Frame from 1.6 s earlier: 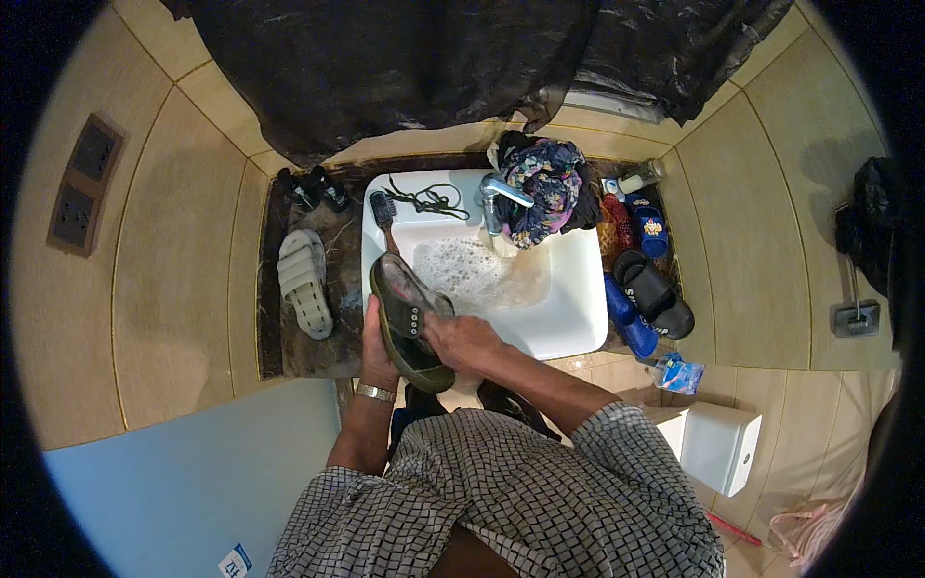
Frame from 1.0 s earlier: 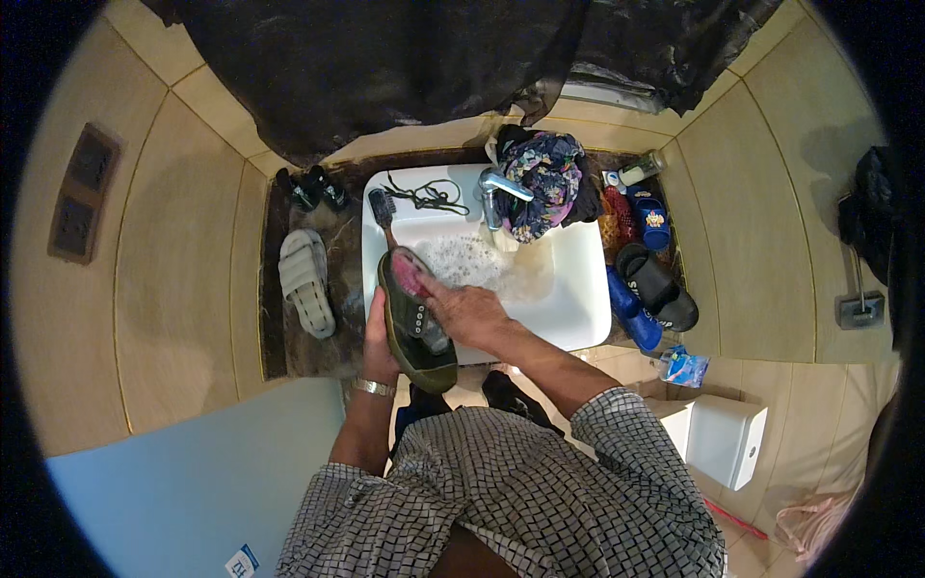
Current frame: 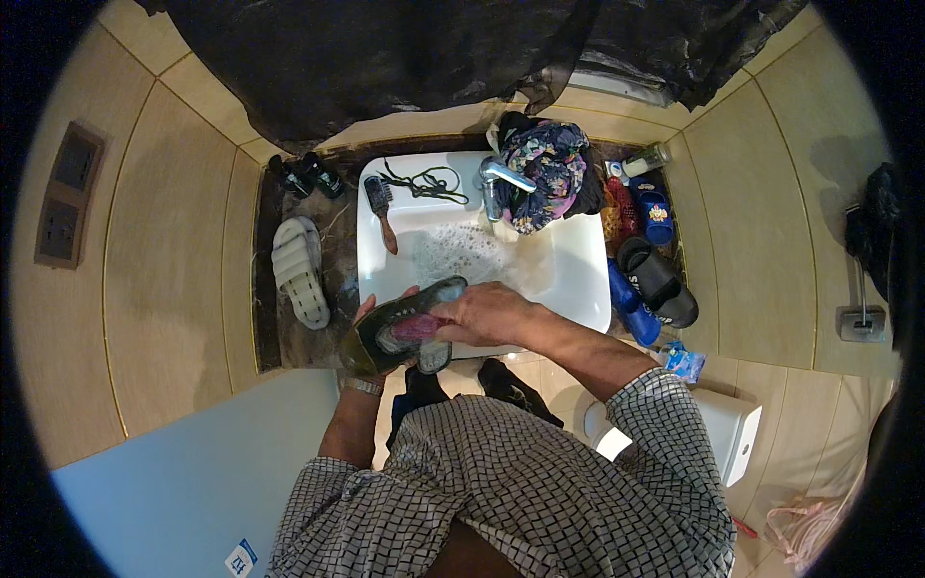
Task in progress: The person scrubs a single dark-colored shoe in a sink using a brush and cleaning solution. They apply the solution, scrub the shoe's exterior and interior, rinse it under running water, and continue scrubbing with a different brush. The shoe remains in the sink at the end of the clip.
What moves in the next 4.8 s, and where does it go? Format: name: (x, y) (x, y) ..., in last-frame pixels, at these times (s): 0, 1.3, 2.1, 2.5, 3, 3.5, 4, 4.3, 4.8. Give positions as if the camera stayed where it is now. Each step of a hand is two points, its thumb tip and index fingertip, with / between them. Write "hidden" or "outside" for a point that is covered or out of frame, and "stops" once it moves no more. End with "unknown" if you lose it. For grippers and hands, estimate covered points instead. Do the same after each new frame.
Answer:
dark green canvas shoe: (400, 327) (384, 287) (385, 299) (378, 296) (374, 285) (368, 290) stops
pink scrub brush: (422, 327) (408, 295) (397, 308) (397, 312) (396, 303) (390, 307) (384, 311) (380, 313) hidden
left hand: (370, 297)/(411, 287) (351, 293)/(390, 276) (342, 298)/(387, 271) (334, 297)/(373, 270) (330, 293)/(364, 264) (321, 307)/(363, 270) (315, 309)/(354, 271) (316, 305)/(352, 268) (320, 303)/(359, 268)
right hand: (441, 334)/(437, 313) (424, 300)/(415, 291) (400, 313)/(403, 309) (404, 326)/(393, 307) (412, 332)/(405, 301) (381, 320)/(375, 308) (378, 323)/(379, 313) (388, 330)/(377, 305) (386, 324)/(383, 309)

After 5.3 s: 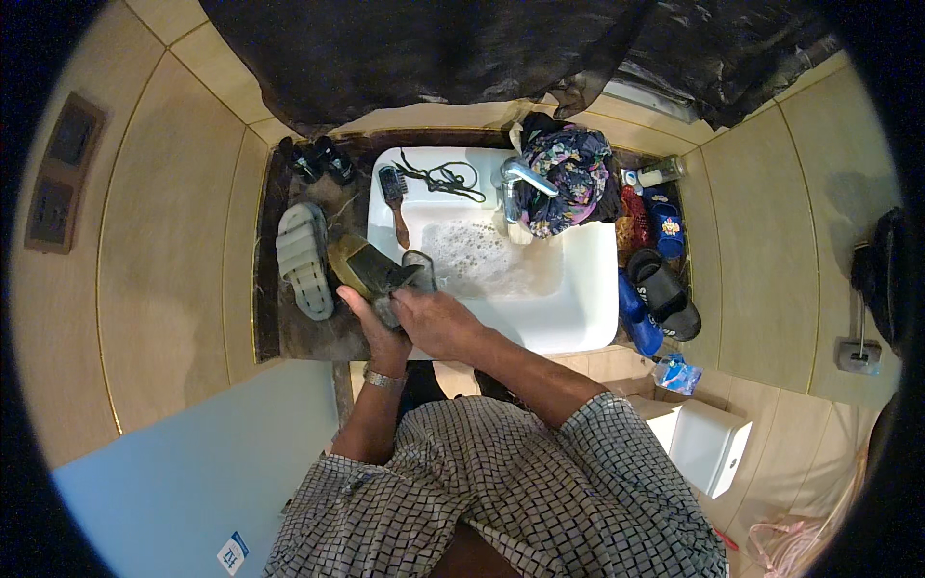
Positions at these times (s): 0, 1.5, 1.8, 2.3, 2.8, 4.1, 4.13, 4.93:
dark green canvas shoe: (383, 283) (496, 274) (491, 295) (527, 369) (553, 414) (526, 380) (523, 376) (497, 341)
pink scrub brush: hidden (514, 306) (508, 348) (544, 368) (570, 425) (535, 417) (529, 428) (512, 383)
left hand: (331, 296)/(371, 264) (454, 260)/(503, 242) (460, 257)/(499, 252) (533, 318)/(548, 344) (570, 375)/(581, 389) (528, 343)/(555, 364) (527, 338)/(555, 361) (483, 299)/(516, 310)
right hand: (400, 324)/(392, 302) (528, 332)/(520, 303) (519, 378)/(518, 347) (541, 390)/(547, 369) (565, 443)/(565, 424) (534, 449)/(538, 419) (530, 455)/(533, 425) (513, 421)/(519, 381)

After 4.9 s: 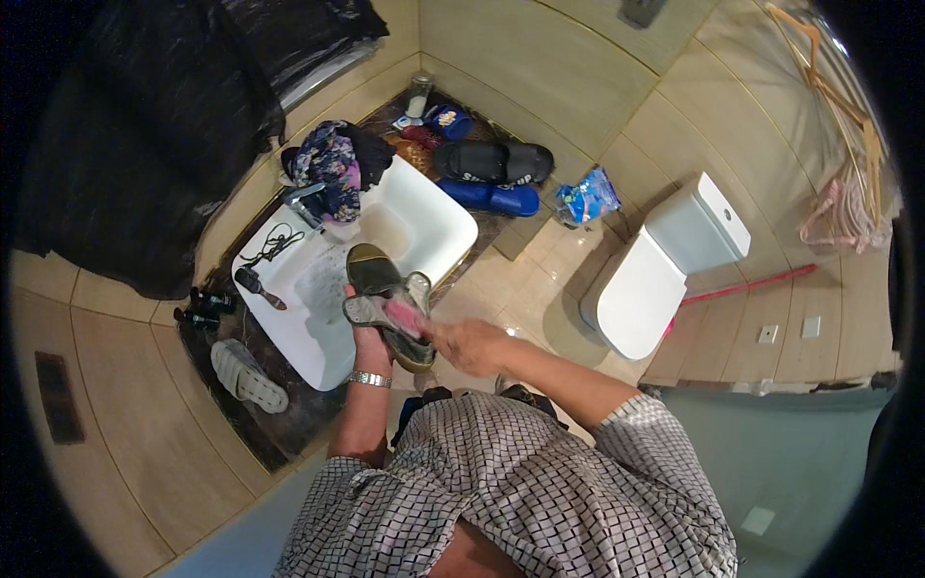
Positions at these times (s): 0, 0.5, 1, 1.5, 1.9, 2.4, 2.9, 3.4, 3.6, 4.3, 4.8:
dark green canvas shoe: (387, 306) (336, 317) (331, 283) (340, 268) (344, 262) (347, 256) (366, 262) (358, 261) (359, 267) stops
pink scrub brush: (412, 322) (350, 308) (340, 169) (315, 166) (333, 203) (357, 229) (369, 249) (368, 249) (369, 251) (371, 258) hidden
left hand: (345, 286)/(381, 274) (297, 312)/(325, 290) (296, 300)/(313, 271) (308, 288)/(317, 259) (315, 279)/(321, 252) (319, 257)/(330, 235) (340, 260)/(350, 244) (330, 259)/(339, 241) (334, 264)/(343, 245) stops
right hand: (441, 350)/(418, 317) (373, 325)/(363, 302) (340, 192)/(342, 201) (317, 184)/(318, 194) (352, 205)/(350, 199) (367, 218)/(370, 223) (372, 251)/(375, 252) (373, 251)/(374, 250) (368, 255)/(368, 254) (379, 254)/(379, 257) (372, 259)/(371, 256)

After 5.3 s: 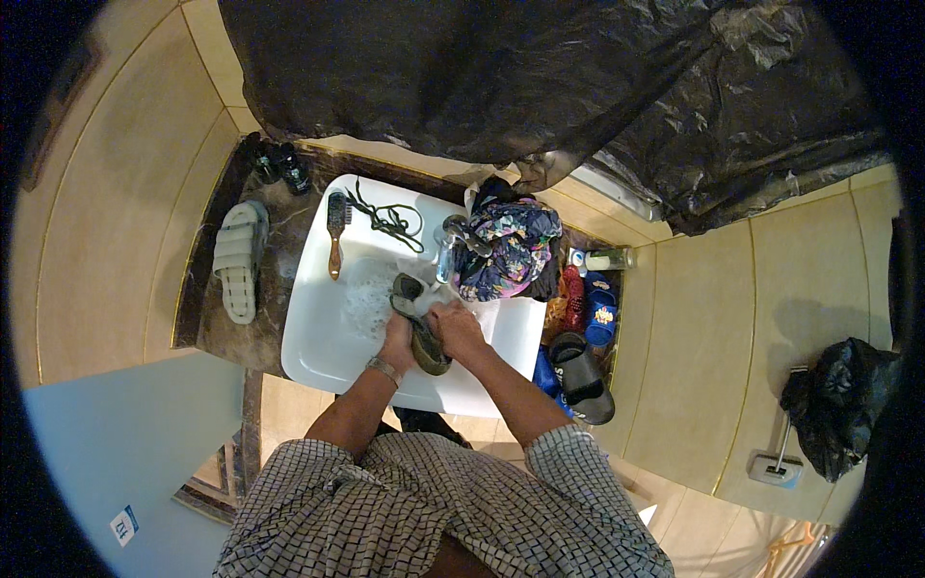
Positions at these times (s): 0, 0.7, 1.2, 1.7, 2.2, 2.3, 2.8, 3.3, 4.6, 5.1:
right hand: (431, 317)/(435, 317) (440, 332)/(432, 328) (437, 333)/(431, 328) (437, 326)/(436, 315) (426, 309)/(420, 316) (419, 307)/(418, 323) (422, 313)/(422, 331) (422, 304)/(423, 321) (425, 325)/(424, 317) (432, 333)/(431, 332)

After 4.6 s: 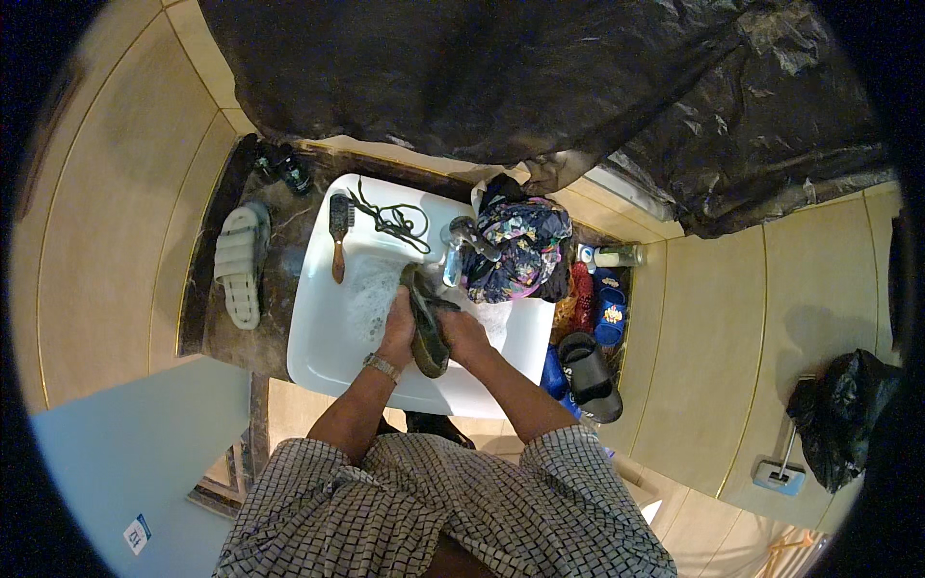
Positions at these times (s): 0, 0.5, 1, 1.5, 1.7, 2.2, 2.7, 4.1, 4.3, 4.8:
dark green canvas shoe: (425, 319) (428, 323) (423, 318) (427, 307) (435, 312) (430, 313) (424, 314) (384, 297) (394, 287) (417, 299)
pink scrub brush: hidden hidden hidden (457, 305) (452, 297) (453, 309) (444, 314) (459, 322) (467, 326) (470, 342)
left hand: (402, 286)/(426, 286) (402, 290)/(427, 288) (392, 293)/(414, 287) (395, 285)/(425, 274) (404, 287)/(431, 279) (399, 289)/(424, 281) (394, 289)/(422, 284) (375, 298)/(342, 273) (400, 302)/(351, 249) (418, 315)/(397, 248)
right hand: (436, 327)/(435, 318) (443, 335)/(442, 334) (445, 320)/(435, 307) (457, 314)/(450, 307) (450, 296)/(445, 294) (446, 310)/(453, 312) (443, 322)/(442, 309) (477, 337)/(472, 339) (480, 339)/(479, 340) (484, 353)/(479, 355)

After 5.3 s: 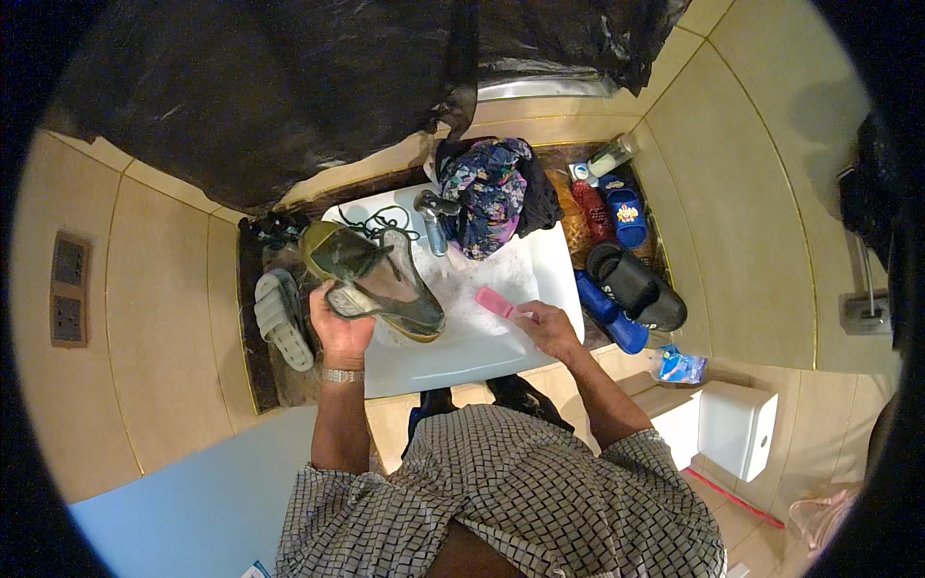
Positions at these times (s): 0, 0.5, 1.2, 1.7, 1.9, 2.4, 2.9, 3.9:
dark green canvas shoe: (374, 279) (388, 270) (435, 280) (395, 266) (396, 264) (378, 255) (360, 256) (395, 278)
pink scrub brush: (500, 305) (494, 318) (495, 315) (498, 321) (496, 323) (489, 332) (486, 333) (501, 329)
left hand: (324, 288)/(340, 261) (329, 249)/(362, 225) (449, 279)/(441, 211) (463, 290)/(478, 266) (460, 291)/(467, 269) (431, 296)/(437, 269) (413, 298)/(417, 274) (468, 296)/(477, 268)
right hand: (515, 319)/(519, 313) (506, 335)/(507, 326) (513, 332)/(510, 330) (513, 332)/(511, 329) (508, 333)/(508, 328) (496, 342)/(500, 333) (486, 351)/(499, 333) (510, 344)/(512, 328)

